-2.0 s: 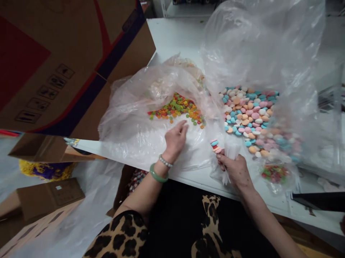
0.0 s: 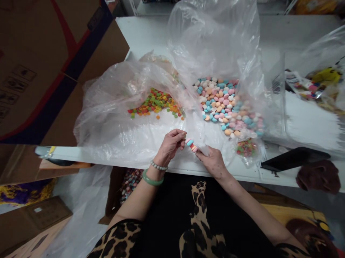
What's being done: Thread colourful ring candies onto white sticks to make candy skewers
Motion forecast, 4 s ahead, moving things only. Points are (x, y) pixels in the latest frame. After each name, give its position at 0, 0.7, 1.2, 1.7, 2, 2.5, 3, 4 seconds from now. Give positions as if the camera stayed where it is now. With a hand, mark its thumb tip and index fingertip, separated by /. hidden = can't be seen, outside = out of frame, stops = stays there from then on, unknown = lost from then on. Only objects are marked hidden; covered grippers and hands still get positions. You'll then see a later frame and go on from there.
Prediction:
bundle of white sticks: (204, 150) (207, 148) (233, 139) (238, 139) (240, 142) (238, 141) (237, 141) (221, 148)
candy skewer with orange tip: (192, 146) (197, 141) (226, 132) (232, 133) (234, 135) (232, 134) (232, 135) (214, 138)
orange marshmallow candy: hidden hidden hidden (220, 126) (220, 126) (220, 125) (217, 125) (211, 126)
left hand: (187, 134)/(185, 136) (195, 135)/(191, 137) (211, 121)/(212, 122) (206, 139)/(210, 138) (203, 143)/(206, 142) (207, 129)/(207, 130) (206, 130)/(210, 128) (202, 127)/(200, 127)
right hand: (196, 153)/(193, 151) (200, 151)/(199, 150) (220, 140)/(218, 140) (226, 141)/(224, 141) (227, 143)/(227, 143) (225, 143)/(225, 143) (226, 142)/(225, 143) (212, 148)/(210, 148)

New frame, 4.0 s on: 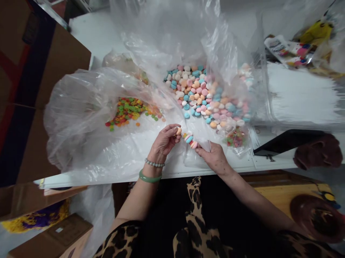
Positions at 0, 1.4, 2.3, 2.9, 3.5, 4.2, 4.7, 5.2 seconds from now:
bundle of white sticks: (205, 146) (181, 147) (116, 148) (149, 172) (186, 158) (226, 135) (220, 138) (220, 138)
candy skewer with orange tip: (190, 141) (170, 143) (115, 150) (121, 149) stops
orange marshmallow candy: (178, 131) (141, 147) hidden hidden hidden hidden hidden hidden
left hand: (180, 129)/(180, 127) (156, 137)/(158, 133) (98, 156)/(100, 152) (114, 163)/(117, 160) (157, 149)/(155, 158) (188, 135)/(191, 134) (193, 132)/(196, 129) (186, 116)/(185, 114)
right hand: (196, 149)/(195, 148) (173, 156)/(175, 155) (110, 159)/(114, 153) (134, 166)/(138, 166) (175, 154)/(177, 154) (216, 134)/(216, 132) (209, 140)/(211, 141) (209, 140)/(212, 140)

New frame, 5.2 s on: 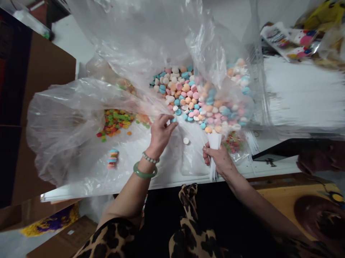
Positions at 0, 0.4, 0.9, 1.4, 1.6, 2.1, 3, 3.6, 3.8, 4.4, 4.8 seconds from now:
bundle of white sticks: (214, 145) (213, 147) (234, 154) (181, 160) (178, 161) (175, 160) (164, 149) (178, 156) (178, 156) (180, 155) (171, 155)
candy skewer with pink tip: hidden hidden hidden (170, 158) (166, 159) (163, 159) (160, 156) (166, 151) (166, 151) (167, 150) (163, 154)
white and blue marshmallow candy: (186, 140) (183, 139) (179, 137) (156, 151) (151, 153) (150, 154) hidden hidden hidden hidden hidden
left hand: (177, 123)/(177, 120) (188, 145)/(191, 140) (181, 140)/(181, 131) (152, 151)/(157, 144) (147, 153)/(152, 146) (146, 154)/(151, 147) (157, 152)/(163, 155) (146, 132)/(149, 130) (153, 129)/(158, 127) (153, 130)/(157, 128) (145, 149)/(149, 146)
right hand: (203, 149)/(206, 148) (202, 149)/(204, 148) (211, 155)/(213, 151) (174, 165)/(176, 165) (170, 166)/(173, 167) (168, 166)/(172, 167) (162, 156)/(164, 159) (167, 157)/(172, 157) (167, 158)/(171, 157) (168, 157)/(171, 156) (167, 159)/(167, 159)

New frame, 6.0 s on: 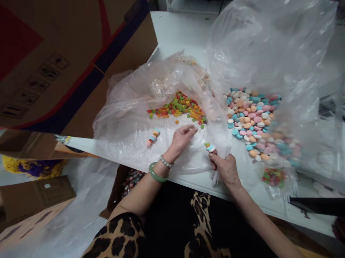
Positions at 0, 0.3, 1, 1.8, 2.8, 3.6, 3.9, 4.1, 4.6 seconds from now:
bundle of white sticks: (220, 156) (261, 162) (268, 165) (252, 167) (213, 155) (218, 153) (219, 154) (213, 157) (208, 160)
candy skewer with pink tip: (211, 148) (249, 148) (257, 152) (239, 159) (205, 155) (204, 147) (204, 149) (199, 153) (195, 154)
blue marshmallow candy: hidden hidden (241, 141) (230, 143) hidden hidden hidden hidden hidden
left hand: (196, 131)/(195, 131) (224, 130)/(232, 132) (237, 143)/(241, 139) (234, 142)/(232, 139) (204, 148)/(208, 148) (188, 115)/(189, 117) (189, 125)/(188, 127) (195, 141)/(192, 145) (197, 146)/(194, 148)
right hand: (207, 154)/(209, 156) (241, 154)/(242, 157) (254, 158)/(255, 161) (242, 166)/(241, 167) (207, 159)/(206, 160) (208, 154)/(211, 158) (208, 156)/(211, 159) (205, 160)/(207, 162) (202, 162)/(201, 163)

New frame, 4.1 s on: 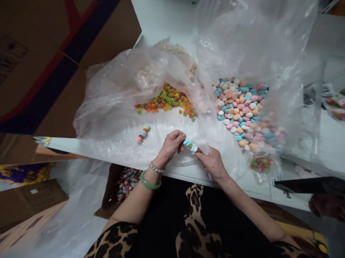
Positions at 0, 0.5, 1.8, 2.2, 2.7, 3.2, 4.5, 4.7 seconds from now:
bundle of white sticks: (204, 149) (200, 152) (256, 155) (255, 155) (256, 156) (256, 159) (219, 160) (217, 160)
candy skewer with pink tip: (190, 146) (187, 147) (240, 142) (239, 143) (239, 144) (238, 147) (202, 151) (200, 151)
pink marshmallow candy: hidden hidden (220, 146) hidden hidden hidden (195, 140) (193, 140)
left hand: (186, 134)/(183, 139) (188, 140)/(186, 142) (214, 144)/(217, 143) (220, 148)/(221, 150) (220, 157)/(225, 154) (216, 158)/(224, 153) (195, 137)/(195, 135) (194, 137)/(192, 137)
right hand: (197, 153)/(199, 155) (193, 155)/(193, 156) (242, 152)/(242, 153) (241, 152)/(241, 153) (241, 154)/(242, 155) (240, 158)/(242, 159) (211, 163)/(212, 165) (209, 163)/(210, 165)

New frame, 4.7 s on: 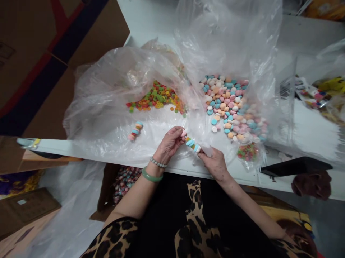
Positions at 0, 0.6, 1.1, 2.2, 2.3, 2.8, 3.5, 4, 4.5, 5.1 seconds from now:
bundle of white sticks: (207, 150) (202, 149) (200, 144) (145, 144) (146, 144) (187, 170) (217, 156) (236, 144) (238, 144) (243, 145)
candy skewer with pink tip: (191, 144) (190, 144) (187, 140) (141, 135) (139, 136) (142, 134) stops
single white stick: hidden hidden hidden hidden hidden hidden (209, 142) (224, 140) (225, 139) (230, 142)
left hand: (184, 130)/(183, 130) (185, 134)/(188, 136) (182, 130)/(185, 132) (128, 149)/(132, 150) (126, 149)/(131, 150) (174, 148)/(167, 153) (207, 138)/(204, 140) (221, 131)/(221, 133) (219, 126)/(221, 127) (225, 136)/(228, 135)
right hand: (199, 154)/(201, 156) (196, 151)/(198, 154) (191, 148)/(193, 150) (140, 153)/(140, 147) (141, 153)/(140, 147) (172, 161)/(171, 160) (208, 149)/(206, 149) (224, 143)/(223, 142) (228, 147)/(227, 144) (232, 146)/(231, 145)

